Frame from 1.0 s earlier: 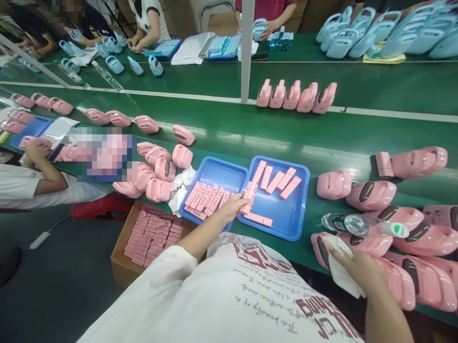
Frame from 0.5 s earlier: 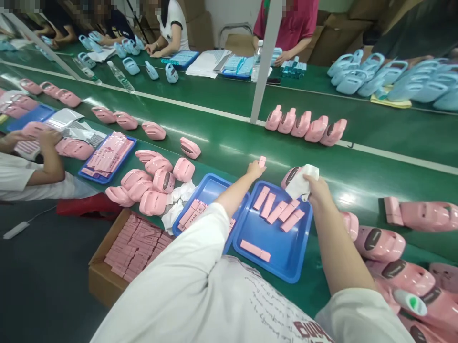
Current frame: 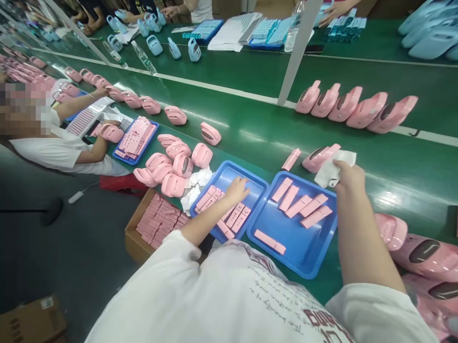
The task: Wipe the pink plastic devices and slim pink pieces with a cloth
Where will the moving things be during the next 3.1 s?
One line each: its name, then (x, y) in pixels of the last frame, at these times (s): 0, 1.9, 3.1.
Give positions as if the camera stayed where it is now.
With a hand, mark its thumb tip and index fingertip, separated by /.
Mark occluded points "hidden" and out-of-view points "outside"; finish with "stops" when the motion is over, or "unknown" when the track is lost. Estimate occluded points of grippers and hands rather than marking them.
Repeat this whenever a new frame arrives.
white wiping cloth: (333, 169) (319, 286) (307, 273)
pink plastic device with handle: (320, 158) (406, 266) (406, 266)
left hand: (250, 189)/(249, 182) (265, 258)/(261, 249) (258, 276)/(271, 287)
right hand: (333, 163)/(337, 160) (323, 278)/(323, 270) (313, 267)/(312, 260)

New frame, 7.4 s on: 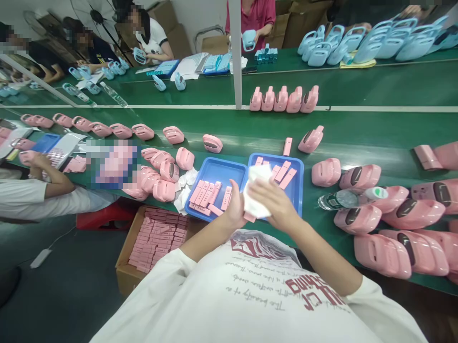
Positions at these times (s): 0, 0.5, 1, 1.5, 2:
white wiping cloth: (258, 191) (306, 180) (263, 202) (288, 177) (292, 186)
slim pink plastic piece: (250, 215) (251, 191) (257, 197) (275, 177) (275, 191)
left hand: (231, 179)/(268, 186) (247, 178)/(261, 187) (258, 186)/(257, 186) (267, 173)/(260, 165) (224, 136)/(218, 140)
right hand: (256, 210)/(246, 194) (321, 179)/(313, 174) (263, 197)/(256, 206) (289, 172)/(284, 181) (304, 181)/(298, 184)

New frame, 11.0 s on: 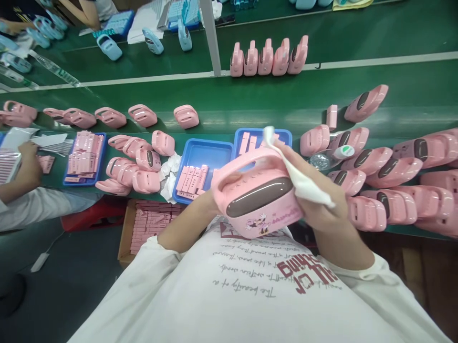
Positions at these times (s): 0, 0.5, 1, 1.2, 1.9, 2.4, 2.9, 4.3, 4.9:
white wiping cloth: (299, 174) (296, 154) (283, 156) (282, 155) (256, 170) (239, 180) (262, 175) (266, 151) (257, 186)
pink plastic device with handle: (255, 181) (264, 179) (259, 180) (259, 179) (260, 171) (247, 153) (231, 136) (256, 106) (256, 106)
pink plastic device with handle: (186, 116) (186, 116) (186, 116) (186, 116) (186, 116) (186, 116) (186, 116) (199, 103) (241, 149)
right hand: (297, 191)/(286, 151) (278, 154)/(269, 158) (269, 157)/(262, 161) (268, 156)/(262, 161) (266, 148)/(261, 154) (240, 192)/(247, 195) (260, 177)/(263, 175) (261, 134)/(258, 140) (260, 146)/(239, 153)

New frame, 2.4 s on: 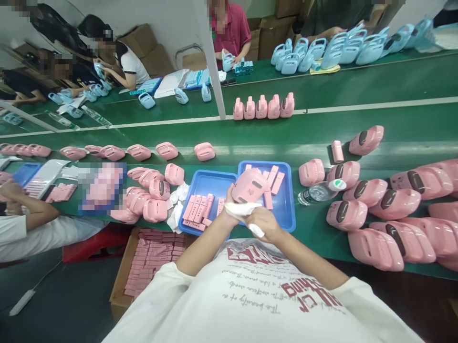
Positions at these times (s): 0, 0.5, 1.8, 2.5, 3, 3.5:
white wiping cloth: (243, 211) (267, 205) (268, 182) (260, 217) (299, 201) (332, 188)
pink plastic device with handle: (250, 186) (236, 170) (256, 145) stops
pink plastic device with handle: (205, 152) (205, 152) (209, 144) (244, 184) (239, 195) (236, 198)
left hand: (232, 183)/(249, 190) (237, 174)/(235, 174) (212, 144)/(212, 148) (247, 214)/(236, 172) (239, 215)/(237, 191) (233, 213)/(235, 190)
right hand: (244, 223)/(251, 226) (265, 207)/(267, 205) (262, 168)/(260, 172) (260, 181)/(242, 186) unknown

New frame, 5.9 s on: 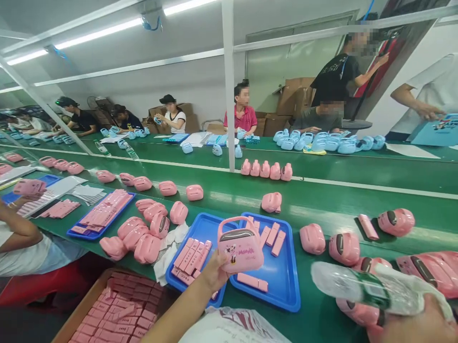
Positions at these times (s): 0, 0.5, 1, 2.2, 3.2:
white wiping cloth: hidden (351, 264) (268, 242) (285, 247) (281, 233)
pink plastic device with handle: (240, 246) (252, 236) (251, 237) (265, 257) (258, 244)
left hand: (229, 255)/(238, 237) (251, 261)/(246, 224) (263, 270)/(247, 232) (257, 276)/(266, 245) (265, 274)/(254, 233)

